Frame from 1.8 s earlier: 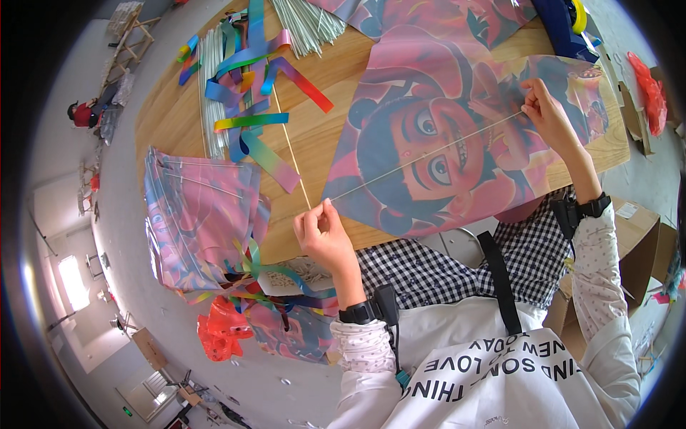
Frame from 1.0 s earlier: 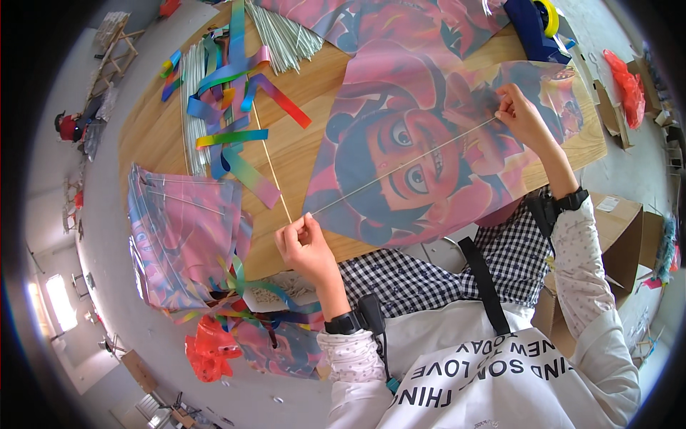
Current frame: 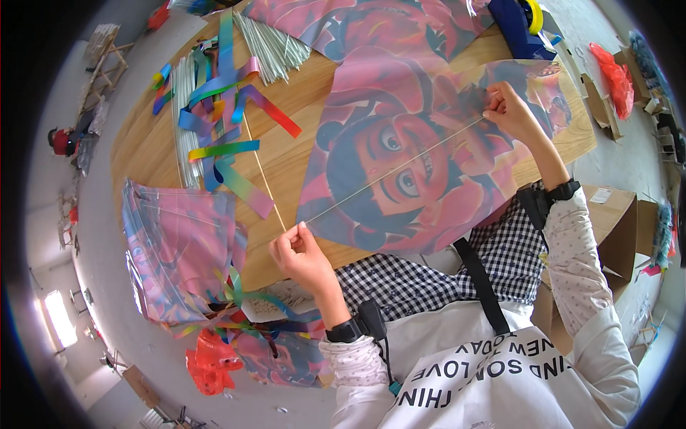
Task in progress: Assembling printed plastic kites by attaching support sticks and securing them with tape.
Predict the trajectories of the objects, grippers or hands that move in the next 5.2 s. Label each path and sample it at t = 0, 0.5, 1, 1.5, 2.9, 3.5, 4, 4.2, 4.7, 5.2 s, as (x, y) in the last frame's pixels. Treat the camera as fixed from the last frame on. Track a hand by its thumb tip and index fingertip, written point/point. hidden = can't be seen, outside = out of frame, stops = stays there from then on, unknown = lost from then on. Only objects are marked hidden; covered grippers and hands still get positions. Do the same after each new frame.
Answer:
printed plastic kite sheet: (430, 152) (432, 153) (434, 151) (433, 149) (433, 142) (433, 139) (429, 136) (433, 135) (435, 138) (440, 127)
thin kite spine stick: (393, 169) (394, 168) (391, 172) (402, 165) (397, 168) (408, 160) (397, 164) (399, 163) (400, 164) (406, 160)
left hand: (301, 225)/(299, 230) (302, 224)/(297, 228) (293, 233)/(284, 229) (377, 220)/(351, 193) (400, 208)/(383, 182) (393, 207)/(380, 183) stops
right hand: (485, 115)/(488, 93) (488, 112)/(488, 91) (497, 104)/(497, 85) (382, 217)/(360, 191) (445, 179)/(423, 157) (409, 204)/(396, 170) (463, 151)/(476, 117) (449, 162)/(463, 124) (469, 156)/(484, 116) (535, 41)/(536, 49)

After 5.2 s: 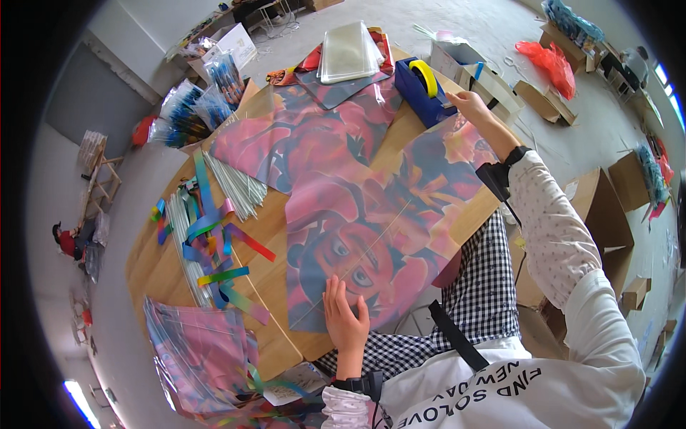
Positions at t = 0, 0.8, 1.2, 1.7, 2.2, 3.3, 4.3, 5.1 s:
printed plastic kite sheet: (377, 222) (376, 221) (368, 240) stops
piece of clear tape: (446, 104) (457, 117) (413, 202) (325, 346) (309, 340) (293, 328) (299, 321) (299, 321)
left hand: (359, 298)/(342, 282) (359, 300)/(342, 285) (351, 310)/(343, 297) (311, 347)/(306, 337) (302, 345)/(290, 337) (284, 334)/(270, 331) (294, 326)/(276, 325) (295, 324)/(277, 323)
right hand: (441, 96)/(447, 101) (458, 118)/(461, 128) (397, 255)/(396, 251) (339, 346)/(335, 338) (324, 337)/(320, 328) (299, 322)/(295, 305) (308, 311)/(299, 300) (311, 310)/(297, 298)

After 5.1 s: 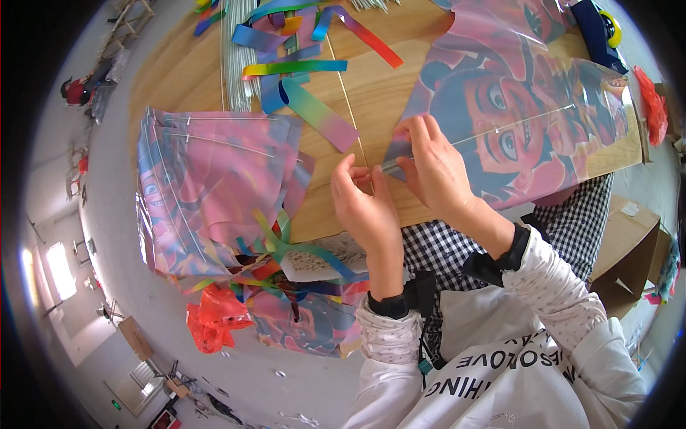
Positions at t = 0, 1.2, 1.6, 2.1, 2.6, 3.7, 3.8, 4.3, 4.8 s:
printed plastic kite sheet: (520, 116) (614, 105) (517, 38) (465, 91) (451, 99) (453, 101) (453, 101) (455, 96) (504, 123)

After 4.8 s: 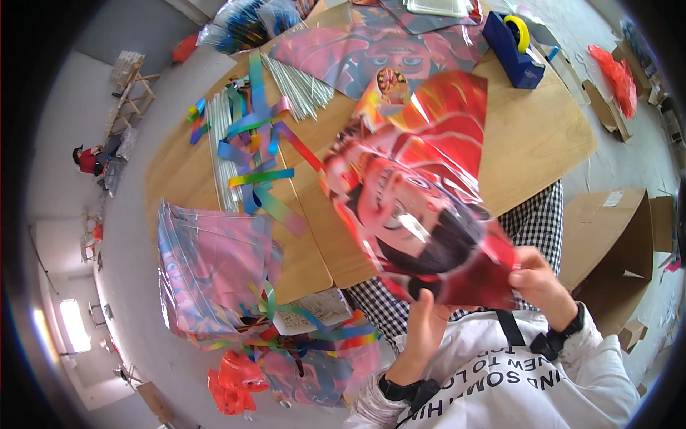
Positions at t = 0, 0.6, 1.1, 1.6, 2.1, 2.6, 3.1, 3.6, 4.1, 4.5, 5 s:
printed plastic kite sheet: (413, 188) (555, 132) (446, 127) (434, 121) stops
thin kite spine stick: hidden hidden (416, 174) (413, 156) stops
white support stick: hidden hidden hidden hidden (279, 95) (258, 97) (267, 125) (451, 198) (483, 175) (454, 192) (470, 200)
white support stick: hidden hidden hidden hidden hidden hidden hidden hidden hidden (279, 93) (332, 130)
left hand: (431, 287)/(452, 275) (518, 284)/(522, 279) (316, 192)/(311, 190) (309, 119)/(307, 127) (296, 124)/(298, 126) (305, 118)/(306, 120) (309, 136)/(312, 139) (467, 304)/(467, 302) (304, 134)/(295, 141) (291, 143)/(293, 145) (357, 184)/(357, 179)
right hand: (512, 277)/(511, 277) (597, 319)/(613, 311) (386, 237)/(386, 219) (473, 284)/(474, 270) (474, 283)/(475, 269) (481, 276)/(479, 266) (482, 274)/(478, 265) (465, 267)/(451, 266) (508, 259)/(499, 260) (499, 262)/(490, 265) (492, 266)/(483, 270)

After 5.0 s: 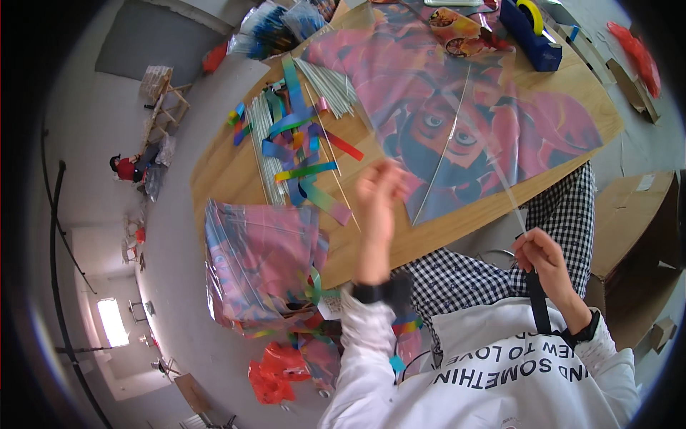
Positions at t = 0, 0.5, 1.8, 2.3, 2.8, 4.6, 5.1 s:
white support stick: (502, 180) (439, 211) (446, 270) (442, 285) (452, 266) (454, 263) (457, 261)
white support stick: (367, 120) (430, 214) (446, 269) (442, 285) (457, 292) stops
small white plastic connector: hidden hidden hidden (365, 278) (394, 284) (396, 282) (404, 283)
left hand: (394, 169)/(394, 165) (417, 301)/(413, 296) (351, 285)/(347, 289) (364, 282)/(358, 279) (389, 288)/(386, 285) (396, 288)/(387, 288) (404, 290)/(395, 293)
right hand: (526, 246)/(517, 249) (490, 266)/(477, 272) (522, 282)/(517, 278) (521, 290)/(520, 287) (523, 292)/(531, 286) stops

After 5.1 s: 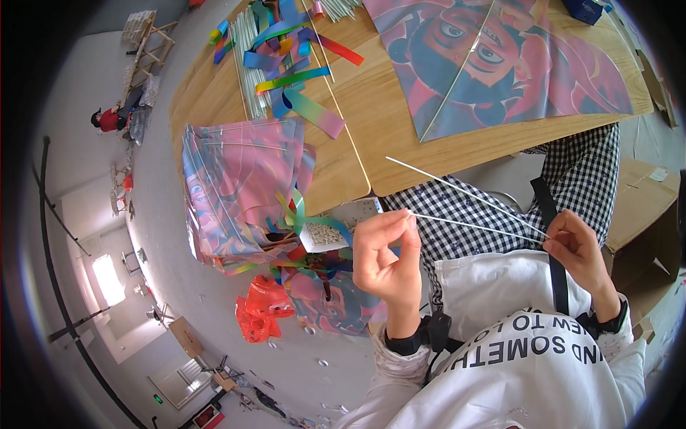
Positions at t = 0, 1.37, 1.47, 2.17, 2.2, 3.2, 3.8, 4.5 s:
printed plastic kite sheet: (491, 51) (491, 51) (491, 51) (491, 51) (491, 51) (491, 51) (491, 51) (491, 21)
white support stick: (469, 194) (464, 212) (459, 217) (459, 229) (459, 229) (460, 228) (513, 178) (593, 107)
white support stick: (477, 227) (475, 225) (471, 232) (469, 240) (469, 240) (474, 236) (488, 173) (598, 123)
small white plastic connector: hidden (349, 211) (351, 204) (374, 215) (374, 215) (378, 218) (481, 163) hidden
left hand: (409, 221)/(399, 224) (350, 213)/(346, 209) (351, 213)/(346, 206) (373, 222)/(362, 219) (373, 222)/(362, 219) (377, 227)/(370, 231) (475, 183)/(473, 177) (573, 136)/(577, 103)
right hand: (545, 244)/(553, 239) (546, 241)/(550, 238) (545, 244)/(548, 242) (546, 248)/(548, 249) (546, 248)/(548, 249) (547, 247)/(547, 249) (560, 209)/(561, 208) (633, 182)/(634, 186)

